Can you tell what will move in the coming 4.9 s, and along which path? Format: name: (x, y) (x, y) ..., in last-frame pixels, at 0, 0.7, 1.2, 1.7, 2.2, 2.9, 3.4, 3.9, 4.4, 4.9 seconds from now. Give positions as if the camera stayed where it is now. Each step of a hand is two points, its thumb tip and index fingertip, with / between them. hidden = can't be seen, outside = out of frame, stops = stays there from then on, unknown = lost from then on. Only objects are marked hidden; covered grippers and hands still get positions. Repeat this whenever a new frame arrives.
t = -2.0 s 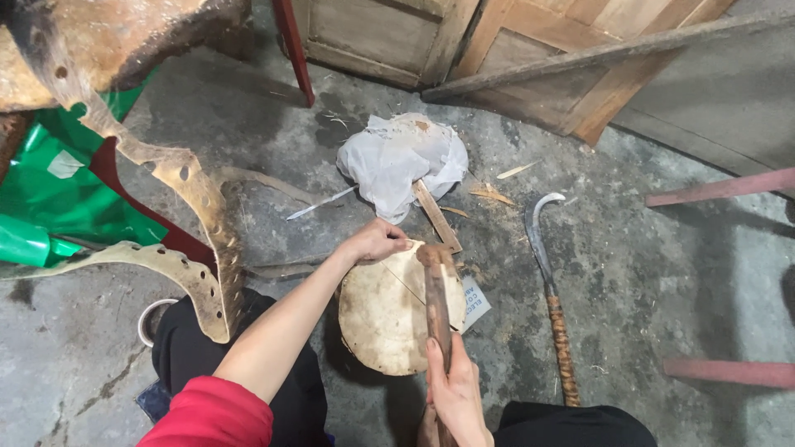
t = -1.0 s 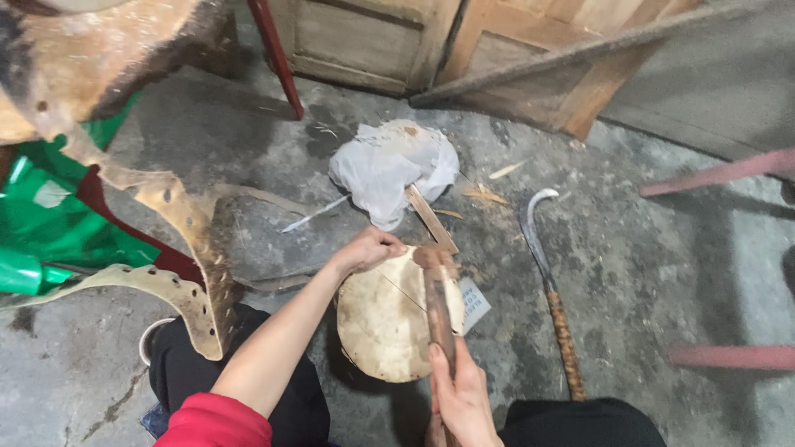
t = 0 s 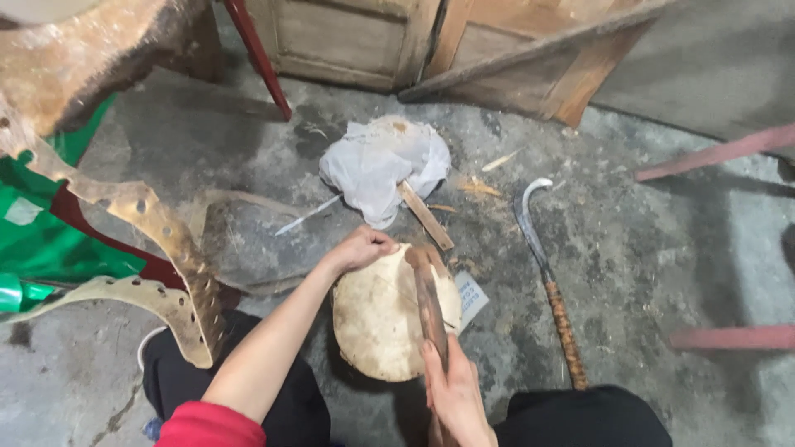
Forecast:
rusty claw hammer with wooden handle: (436, 339) (436, 341) (441, 341) (435, 343) (434, 341) (434, 342) (442, 343) (428, 338) (434, 339) (480, 338)
right hand: (427, 345)/(428, 362) (426, 344)/(428, 355) (432, 352)/(431, 359) (424, 339)/(426, 356) (425, 348)/(428, 363) (423, 344)/(425, 360) (431, 349)/(428, 356) (416, 338)/(417, 352) (425, 345)/(423, 358) (469, 339)/(464, 347)

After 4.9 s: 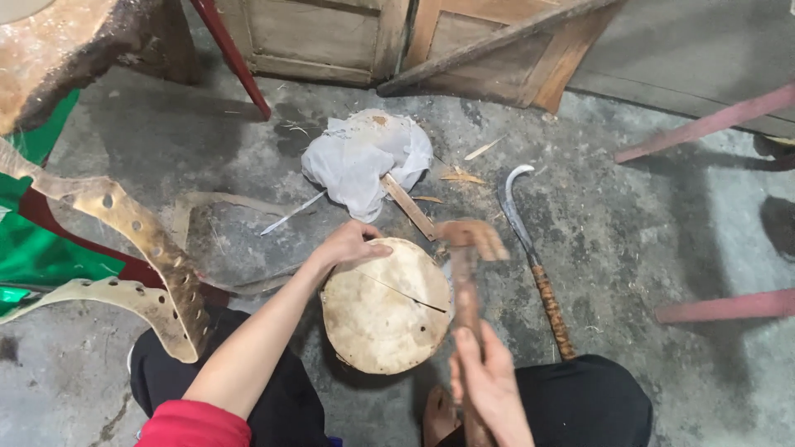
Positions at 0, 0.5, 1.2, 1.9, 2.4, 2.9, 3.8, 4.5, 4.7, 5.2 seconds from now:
round pale wooden drum with a crack across its top: (386, 305) (388, 299) (389, 303) (391, 294) (411, 301) (388, 288) (379, 294) (372, 287) (368, 284) (362, 284)
rusty claw hammer with wooden handle: (470, 332) (532, 357) (526, 367) (525, 372) (519, 368) (455, 324) (415, 343) stops
left hand: (391, 251)/(385, 245) (392, 246)/(390, 241) (393, 247)/(385, 246) (458, 297)/(450, 302) (475, 282)/(473, 278) (350, 252)/(334, 225) (345, 254)/(345, 243) (317, 255)/(313, 253) (317, 252)/(318, 252) (306, 255)/(310, 258)
right hand: (458, 333)/(454, 341) (532, 351)/(512, 358) (530, 350)/(513, 360) (535, 354)/(521, 364) (527, 348)/(513, 356) (460, 297)/(469, 295) (427, 308)/(438, 296) (440, 262)/(435, 251) (431, 268)/(427, 263) (425, 265)/(417, 252)

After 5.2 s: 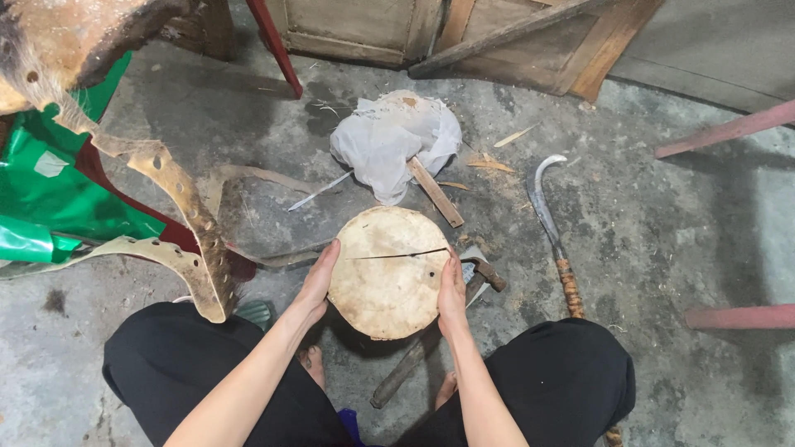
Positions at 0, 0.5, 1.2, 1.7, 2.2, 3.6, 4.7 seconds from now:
left hand: (336, 240)/(339, 243) (373, 231)/(365, 204) (436, 250)/(443, 236) (441, 245)/(447, 240) (445, 246)/(448, 240) (343, 239)/(347, 245) (342, 254)/(338, 247)
right hand: (453, 258)/(445, 244) (454, 260)/(454, 246) (434, 269)/(451, 256) (447, 263)/(452, 247) (448, 285)/(465, 272) (452, 248)/(448, 231) (464, 245)/(449, 234)

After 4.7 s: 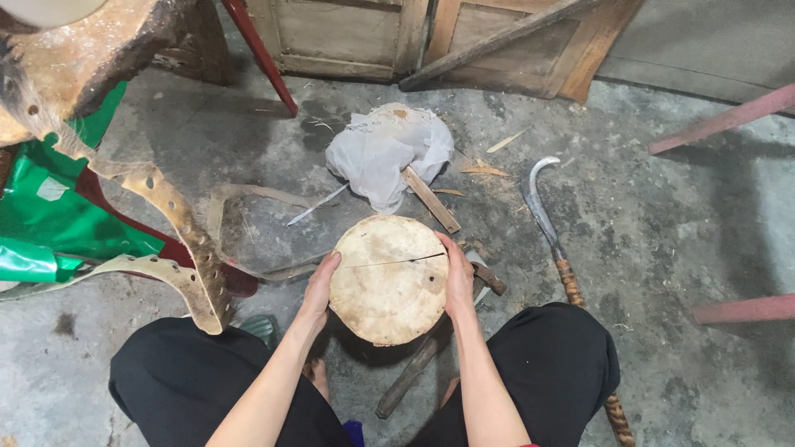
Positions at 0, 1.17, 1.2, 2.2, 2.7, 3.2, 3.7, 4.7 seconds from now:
left hand: (336, 256)/(333, 251) (329, 250)/(331, 248) (329, 250)/(331, 248) (332, 251)/(330, 243) (417, 236)/(423, 223) (429, 238)/(422, 227) (425, 238)/(423, 231) (424, 256)/(423, 231)
right hand: (452, 241)/(439, 232) (439, 241)/(433, 231) (439, 242)/(433, 231) (440, 244)/(434, 233) (459, 236)/(431, 223) (432, 242)/(429, 228) stops

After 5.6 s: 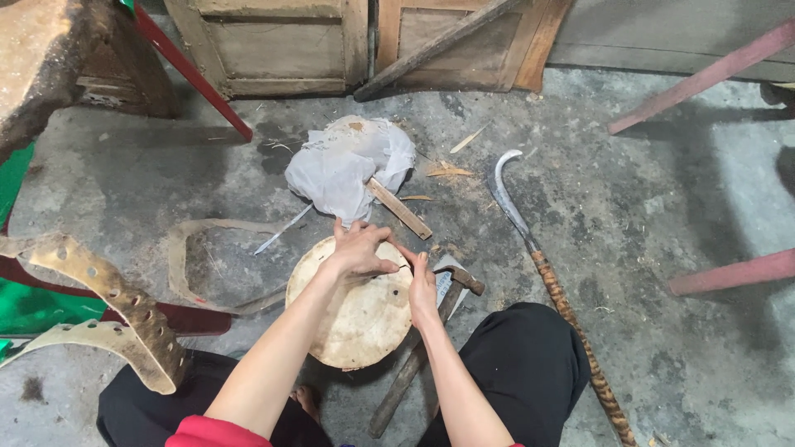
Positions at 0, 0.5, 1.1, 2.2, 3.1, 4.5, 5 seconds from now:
rusty claw hammer with wooden handle: (422, 348) (422, 348) (422, 348) (422, 348) (422, 348) (448, 323) (428, 357)
left hand: (396, 270)/(391, 248) (396, 270)/(390, 249) (418, 331)/(396, 254) (419, 300)/(389, 254) (417, 304)/(395, 251) stops
right hand: (425, 249)/(400, 246) (419, 249)/(401, 247) (418, 247)/(401, 244) (433, 251)/(398, 245) (409, 260)/(402, 250) (465, 279)/(475, 276) (414, 308)/(417, 323)

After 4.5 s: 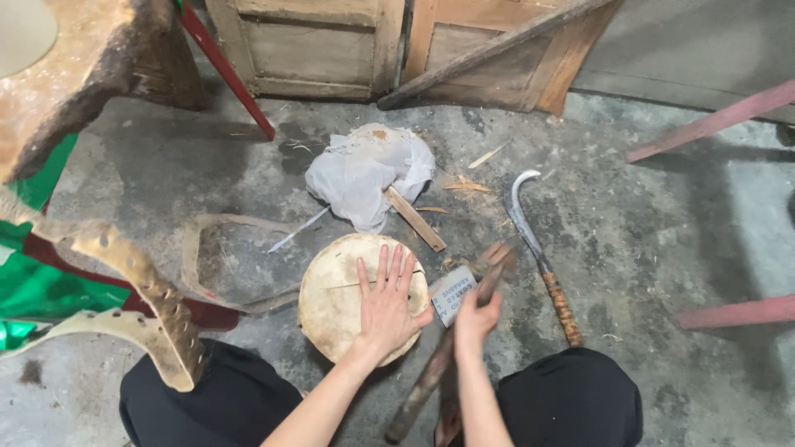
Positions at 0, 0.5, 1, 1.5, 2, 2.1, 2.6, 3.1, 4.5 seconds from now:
rusty claw hammer with wooden handle: (456, 333) (442, 363) (438, 350) (438, 352) (440, 354) (444, 351) (440, 353) (445, 350) (464, 354)
right hand: (475, 291)/(483, 288) (427, 314)/(429, 330) (426, 300)/(427, 314) (424, 304)/(425, 311) (427, 306)/(428, 323) (433, 307)/(432, 320) (426, 307)/(428, 321) (430, 306)/(433, 324) (444, 302)/(450, 321)

